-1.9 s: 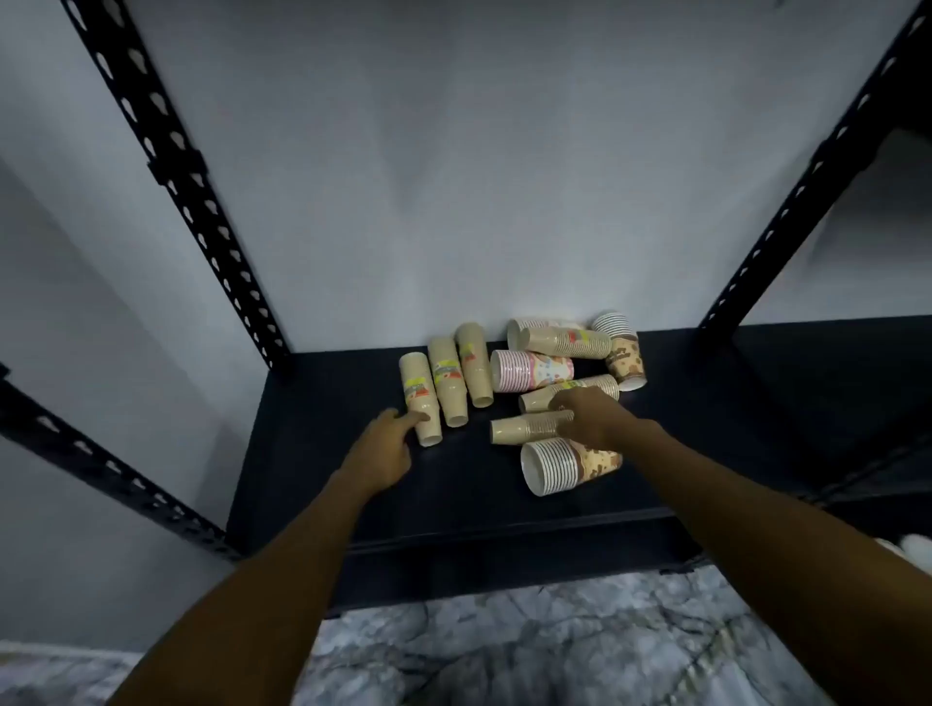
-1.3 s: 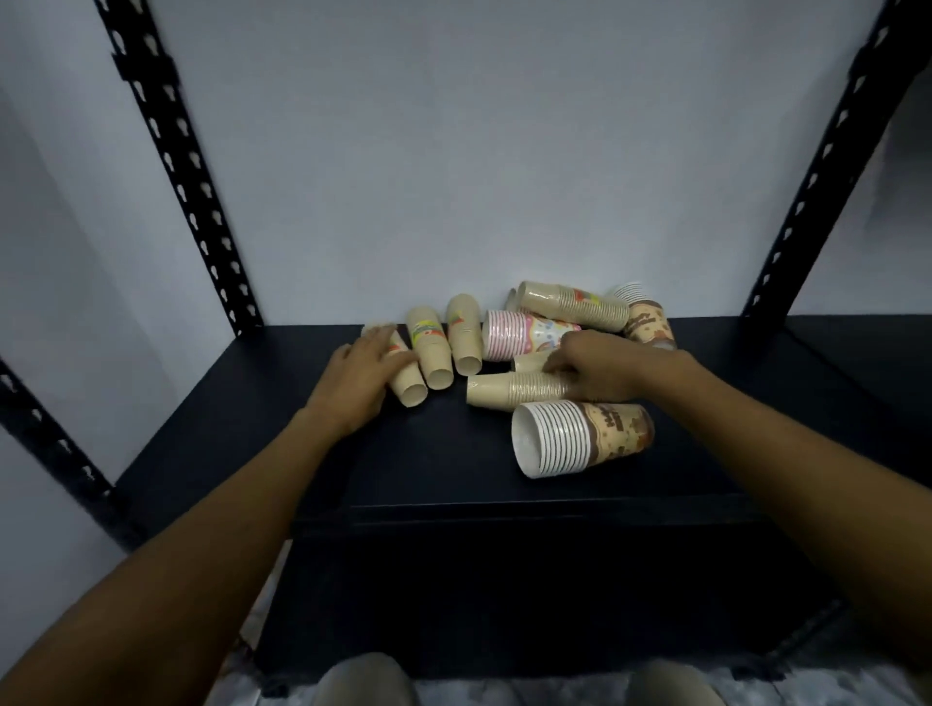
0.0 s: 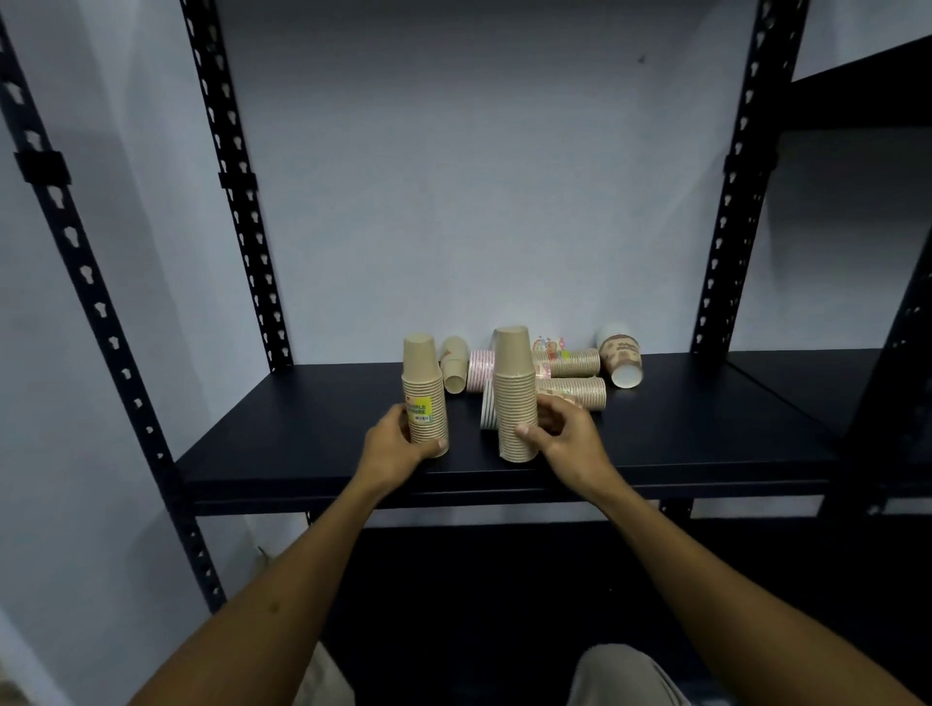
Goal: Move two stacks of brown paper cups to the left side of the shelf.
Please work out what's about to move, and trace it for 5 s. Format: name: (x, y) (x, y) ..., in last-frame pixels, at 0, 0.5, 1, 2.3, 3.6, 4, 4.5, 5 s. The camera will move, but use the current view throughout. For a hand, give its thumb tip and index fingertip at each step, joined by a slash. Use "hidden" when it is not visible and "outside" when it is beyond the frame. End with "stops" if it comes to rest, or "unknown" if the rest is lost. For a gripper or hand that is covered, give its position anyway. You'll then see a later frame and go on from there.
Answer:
stack of plain brown paper cups: (424, 397) (416, 392) (373, 384) (273, 390) (283, 391) (284, 390) (283, 394) (239, 402)
stack of plain brown paper cups: (514, 395) (462, 391) (428, 388) (341, 382) (340, 382) (336, 382) (334, 383) (295, 390)
left hand: (447, 447)/(422, 411) (439, 437)/(409, 410) (401, 427)/(371, 407) (293, 436)/(266, 398) (304, 431)/(276, 405) (303, 428)/(273, 401) (297, 434)/(276, 403) (255, 442)/(236, 414)
right hand: (518, 428)/(518, 399) (464, 425)/(471, 397) (429, 422)/(436, 392) (346, 426)/(353, 387) (339, 428)/(345, 392) (335, 429)/(346, 391) (335, 428)/(345, 394) (297, 434)/(307, 405)

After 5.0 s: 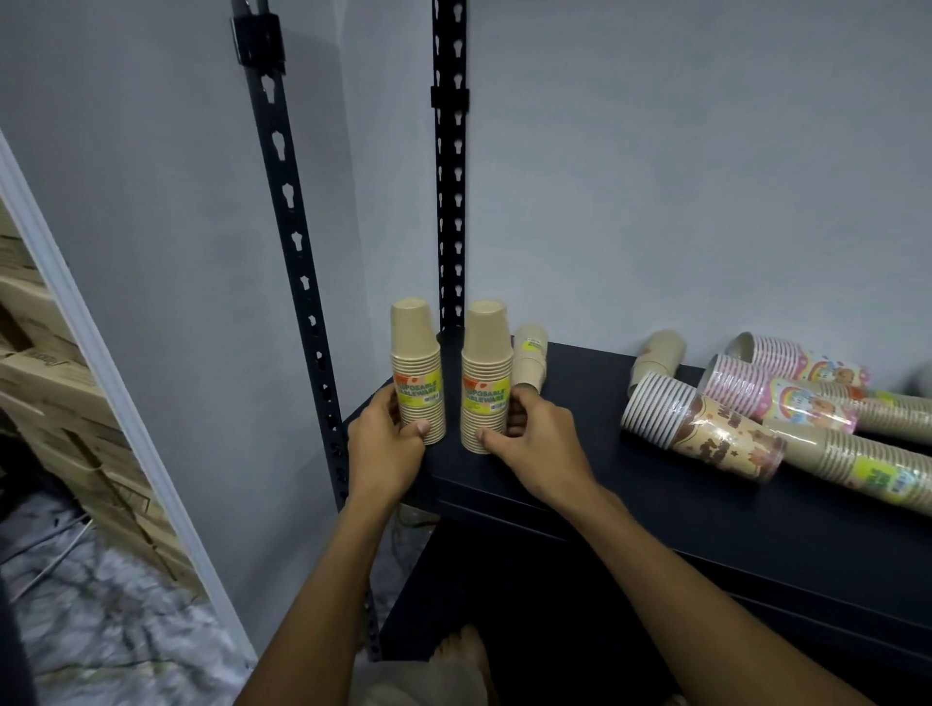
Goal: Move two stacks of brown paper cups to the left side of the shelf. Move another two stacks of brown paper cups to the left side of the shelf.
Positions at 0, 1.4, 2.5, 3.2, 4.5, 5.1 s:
stack of plain brown paper cups: (417, 373) (426, 334) stops
stack of plain brown paper cups: (486, 377) (474, 326) (466, 328) (469, 314) stops
stack of plain brown paper cups: (530, 358) (530, 358) (530, 358) (530, 358) (624, 336) (633, 246)
stack of plain brown paper cups: (657, 357) (657, 357) (657, 357) (657, 357) (644, 362) (690, 247)
left hand: (426, 424)/(411, 385) (433, 376)/(411, 351) (435, 376)/(412, 351) (442, 403)/(437, 382) (577, 354)/(609, 324) (613, 276)/(590, 258)
right hand: (477, 431)/(491, 394) (473, 370)/(481, 341) (466, 375)/(475, 345) (509, 399)/(504, 380) (676, 360)/(635, 336) (669, 275)/(677, 273)

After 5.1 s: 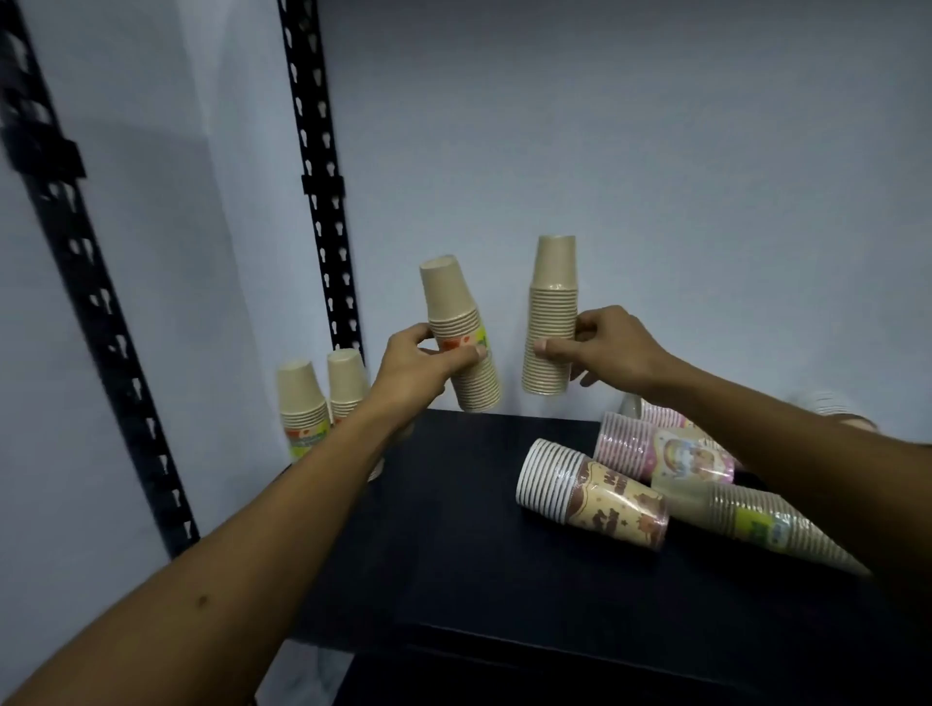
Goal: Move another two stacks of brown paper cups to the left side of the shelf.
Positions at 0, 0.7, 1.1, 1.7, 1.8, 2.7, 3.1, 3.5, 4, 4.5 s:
stack of plain brown paper cups: (460, 335) (382, 474) (374, 472) (376, 473) (376, 472) (373, 473) (372, 473) (326, 470) (299, 456) (298, 452)
stack of plain brown paper cups: (552, 316) (449, 452) (439, 462) (430, 468) (432, 466) (430, 463) (427, 464) (380, 462) (354, 446) (353, 440)
left hand: (482, 351)/(463, 333) (409, 487)/(391, 456) (398, 497)/(381, 464) (397, 534)/(366, 474) (396, 534)/(363, 475) (392, 533)/(366, 482) (384, 535)/(361, 482) (339, 531)/(314, 484) (316, 509)/(293, 470) (315, 502)/(293, 467)
right hand: (537, 344)/(549, 340) (430, 484)/(464, 447) (415, 492)/(454, 456) (417, 512)/(445, 456) (428, 519)/(443, 455) (430, 518)/(448, 463) (431, 520)/(445, 466) (388, 513)/(401, 470) (359, 491)/(373, 450) (358, 486)/(373, 445)

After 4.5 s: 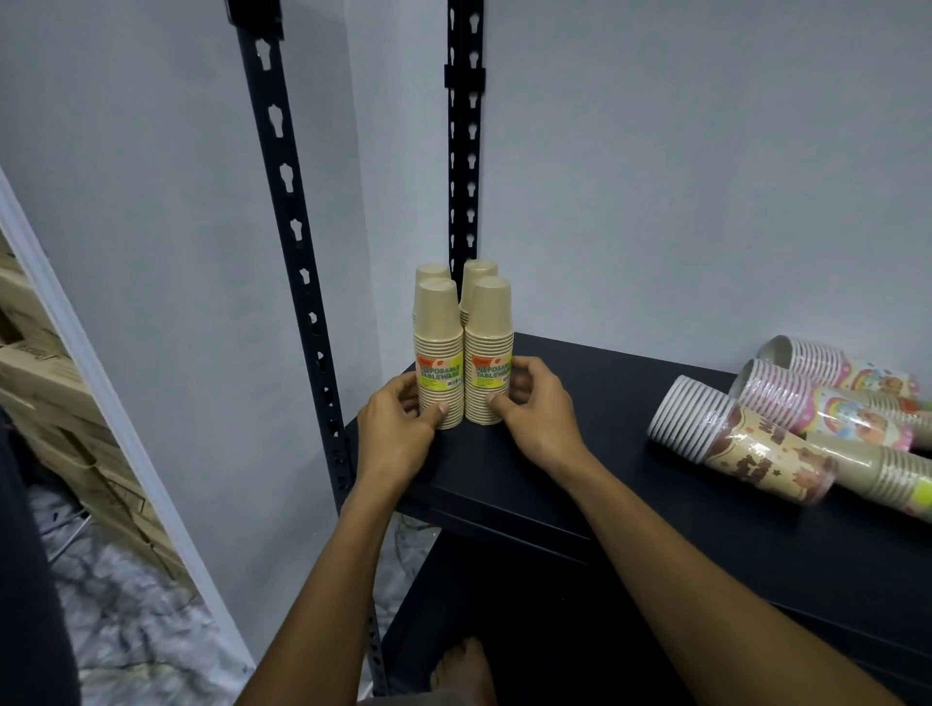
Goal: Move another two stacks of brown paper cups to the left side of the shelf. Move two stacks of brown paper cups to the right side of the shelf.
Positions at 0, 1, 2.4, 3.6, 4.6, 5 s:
stack of plain brown paper cups: (438, 354) (439, 353) (477, 385) stops
stack of plain brown paper cups: (885, 476) (885, 476) (885, 476) outside outside outside
stack of plain brown paper cups: (900, 413) (900, 413) (900, 413) outside (898, 398) outside
left hand: (448, 403)/(425, 369) (448, 405)/(424, 376) (707, 512)/(675, 515) outside (918, 393)/(911, 362) outside
right hand: (487, 395)/(501, 359) (487, 398)/(495, 371) (853, 598)/(831, 580) outside outside outside

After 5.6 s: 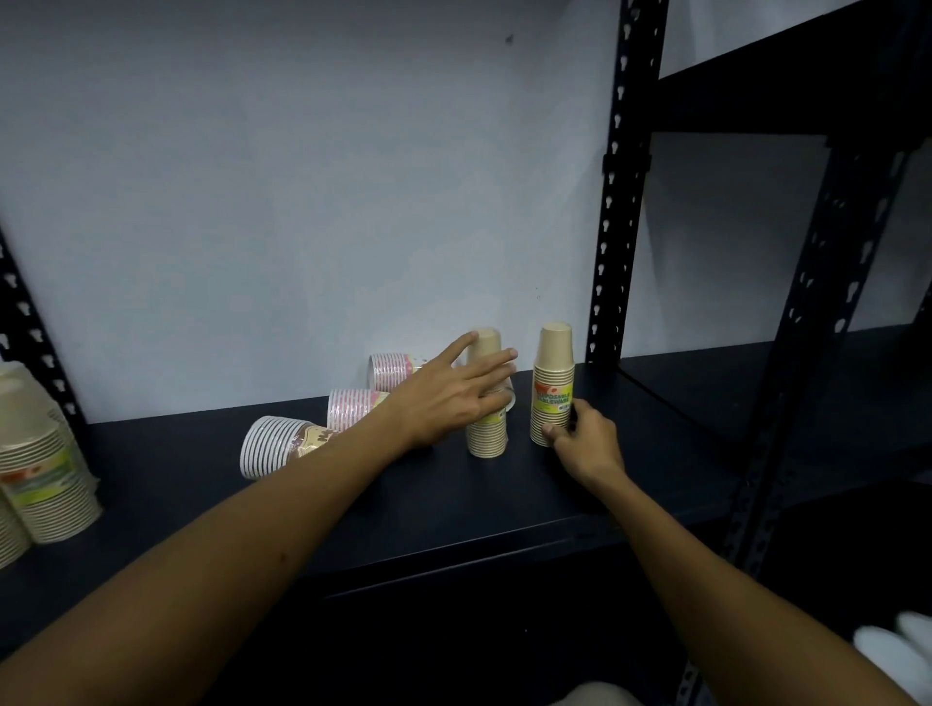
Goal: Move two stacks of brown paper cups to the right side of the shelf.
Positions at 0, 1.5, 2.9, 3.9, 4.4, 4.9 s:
stack of plain brown paper cups: (552, 386) (528, 392) (507, 421) (99, 500) (55, 487) (35, 491)
stack of plain brown paper cups: (486, 395) (482, 392) (458, 424) (2, 535) outside outside
left hand: (465, 390)/(498, 385) (493, 440)/(473, 408) (473, 483)/(448, 447) (64, 597)/(23, 556) (19, 587)/outside outside
right hand: (547, 425)/(560, 405) (524, 436)/(533, 402) (508, 479)/(513, 445) (122, 572)/(138, 514) (81, 550)/(89, 504) (56, 554)/(73, 509)

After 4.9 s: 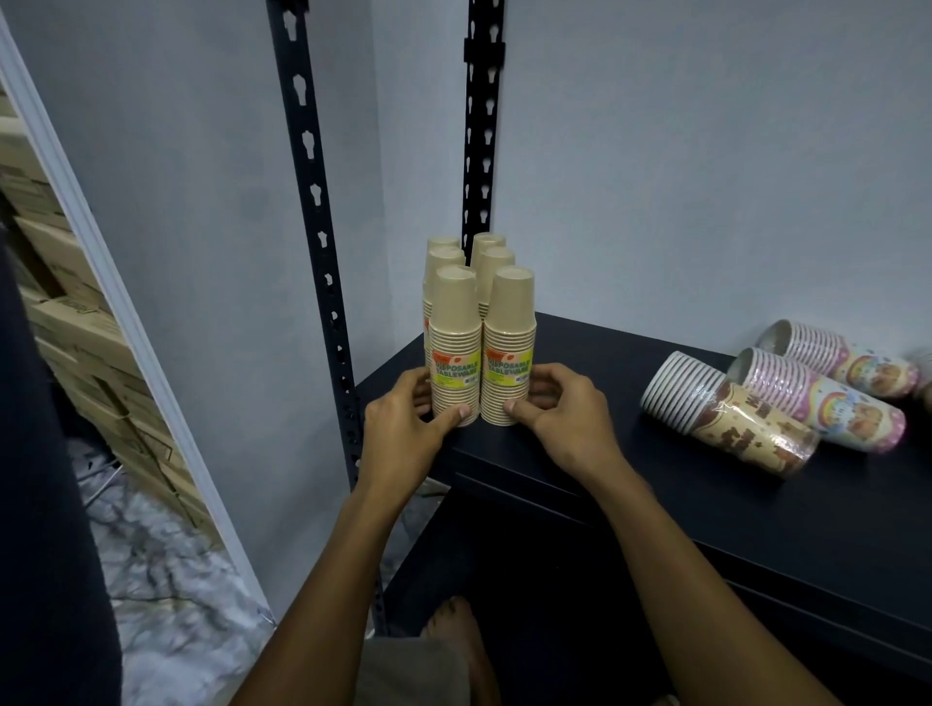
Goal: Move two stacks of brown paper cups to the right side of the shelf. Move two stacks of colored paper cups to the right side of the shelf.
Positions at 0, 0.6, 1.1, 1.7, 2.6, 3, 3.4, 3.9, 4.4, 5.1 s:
stack of brown patterned birthday cups: (730, 413) (730, 413) (730, 413) (730, 413) (730, 413) (730, 413) (760, 410) (696, 349) (698, 350) (716, 367)
stack of pink patterned paper cups: (817, 400) (817, 400) (817, 400) (817, 400) (817, 400) (817, 400) (817, 400) (801, 388) (895, 395) (847, 396)
left hand: (471, 407)/(436, 366) (461, 407)/(434, 364) (459, 406)/(429, 364) (460, 414)/(422, 367) (639, 500)/(631, 495) (688, 446)/(727, 360) (729, 437)/(752, 365) (709, 380)/(673, 341) (707, 404)/(670, 344) (716, 422)/(685, 373)
right hand: (504, 402)/(516, 371) (503, 400)/(516, 369) (501, 400)/(514, 368) (508, 402)/(519, 377) (753, 541)/(737, 524) (829, 526)/(843, 504) (837, 491)/(857, 470) (810, 426)/(859, 376) (910, 384)/outside (808, 423)/(864, 380)

